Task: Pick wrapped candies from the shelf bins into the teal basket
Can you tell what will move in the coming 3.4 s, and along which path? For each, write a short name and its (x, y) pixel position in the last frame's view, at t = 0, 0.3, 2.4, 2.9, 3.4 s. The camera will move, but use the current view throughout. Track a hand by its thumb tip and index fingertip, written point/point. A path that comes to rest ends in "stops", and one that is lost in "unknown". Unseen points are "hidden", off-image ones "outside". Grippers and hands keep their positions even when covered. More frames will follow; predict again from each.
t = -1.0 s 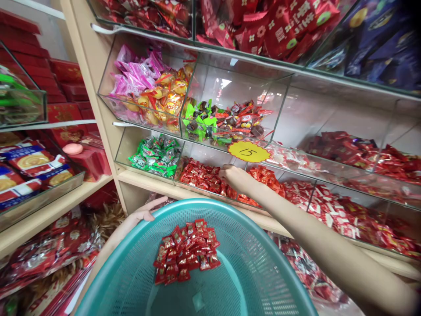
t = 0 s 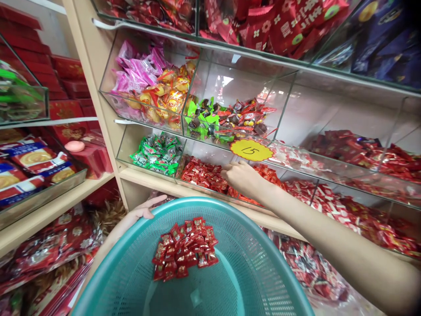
red wrapped candy: (224, 174) (199, 212) hidden hidden hidden
red wrapped candy: hidden hidden hidden (216, 177) (185, 227)
right hand: (227, 177)/(226, 181) (211, 208)/(210, 212) (214, 188)/(217, 182) (216, 190)/(218, 184) (189, 224)/(191, 224)

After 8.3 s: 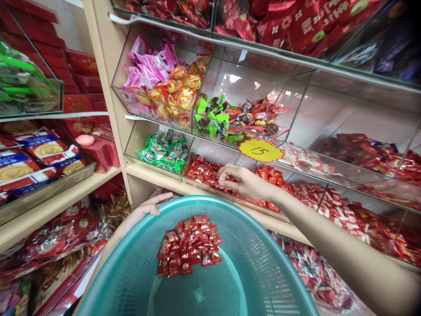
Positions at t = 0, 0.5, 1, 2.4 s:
red wrapped candy: (230, 179) (195, 208) (180, 218) hidden
right hand: (221, 183)/(222, 187) (195, 199)/(198, 201) (180, 212)/(182, 216) (205, 206)/(199, 204)

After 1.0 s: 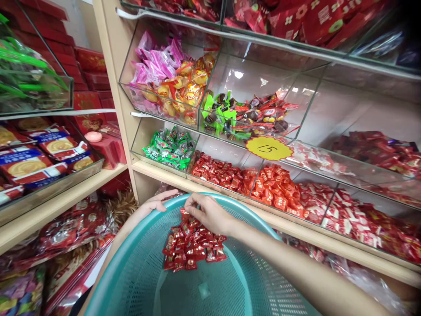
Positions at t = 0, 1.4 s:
right hand: (186, 208)/(187, 212) (211, 203)/(204, 201)

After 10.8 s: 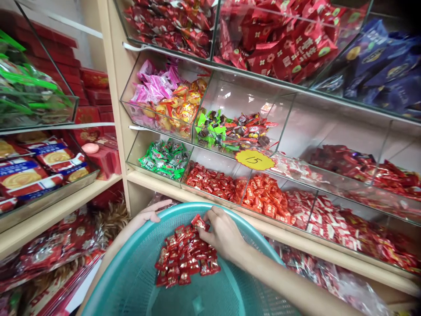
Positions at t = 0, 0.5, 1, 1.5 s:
red wrapped candy: (199, 223) (187, 221) (202, 220) (201, 219)
right hand: (202, 227)/(206, 225) (187, 223)/(193, 228) (205, 216)/(198, 227) (204, 216)/(194, 221)

